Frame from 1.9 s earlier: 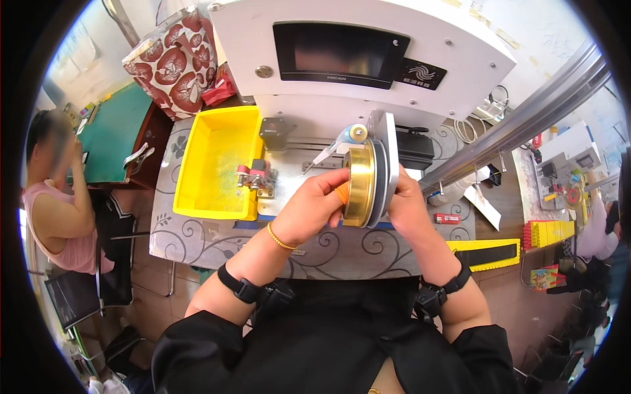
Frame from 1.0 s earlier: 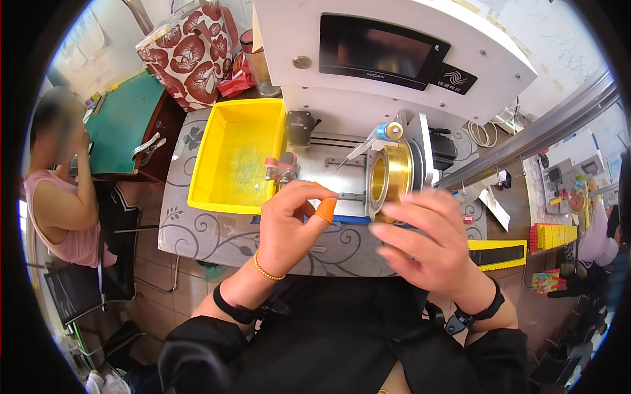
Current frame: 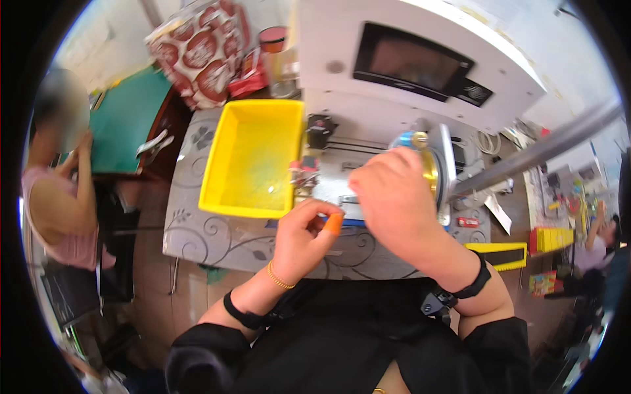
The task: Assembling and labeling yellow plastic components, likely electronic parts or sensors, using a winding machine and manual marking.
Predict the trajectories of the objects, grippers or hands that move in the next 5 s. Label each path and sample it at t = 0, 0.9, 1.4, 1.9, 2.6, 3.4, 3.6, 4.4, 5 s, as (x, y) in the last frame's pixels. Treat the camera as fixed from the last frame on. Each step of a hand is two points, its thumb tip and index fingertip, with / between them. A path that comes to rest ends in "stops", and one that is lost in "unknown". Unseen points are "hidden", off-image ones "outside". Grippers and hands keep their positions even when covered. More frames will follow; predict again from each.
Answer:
left hand: (336, 219)/(335, 216) (459, 251)/(467, 214) (479, 202)/(476, 192) (452, 227)/(449, 233) (448, 236)/(445, 240) (457, 278)/(480, 252) (451, 275)/(476, 251) unknown
right hand: (367, 188)/(366, 183) (518, 194)/(517, 185) (508, 179)/(505, 174) (486, 193)/(484, 191) (485, 190)/(481, 187) (550, 353)/(551, 351) (523, 296)/(522, 297) (509, 265)/(509, 267) (515, 270)/(521, 266)

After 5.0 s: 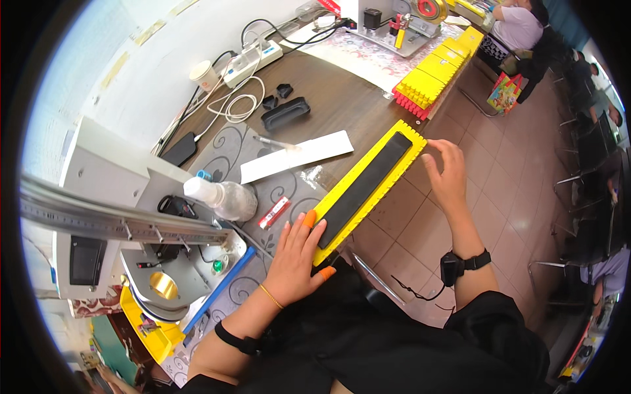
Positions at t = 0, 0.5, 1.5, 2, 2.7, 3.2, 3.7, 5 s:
yellow notched plastic board: (367, 192) (361, 195) (355, 227) (354, 231) (352, 247) (355, 256) (350, 264) (303, 253)
long flat black bar: (366, 190) (356, 195) (334, 170) (338, 173) stops
banded bundle of yellow notched boards: (433, 73) (433, 73) (433, 73) (436, 71) (458, 68) (456, 69) (464, 63) (537, 147)
left hand: (330, 271)/(321, 221) (328, 263)/(303, 214) (309, 285)/(297, 238) (303, 290)/(298, 255) (292, 273)/(286, 238) (290, 277)/(289, 246) (274, 281)/(283, 264) (240, 299)/(243, 280)
right hand: (424, 159)/(428, 146) (381, 191)/(364, 173) (370, 136)/(373, 127) (433, 91)/(430, 107) (463, 97)/(462, 101) (454, 101)/(455, 103) (462, 98)/(461, 99) (490, 197)/(486, 187)

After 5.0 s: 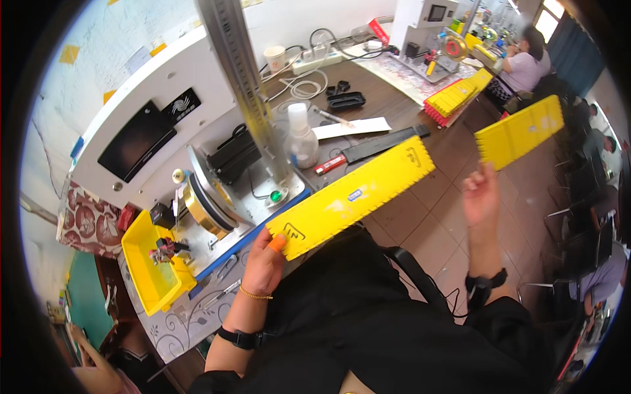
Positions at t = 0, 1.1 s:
yellow notched plastic board: (355, 197) (329, 190)
banded bundle of yellow notched boards: (520, 132) (339, 188)
right hand: (491, 166)/(488, 162) (305, 256)/(305, 259)

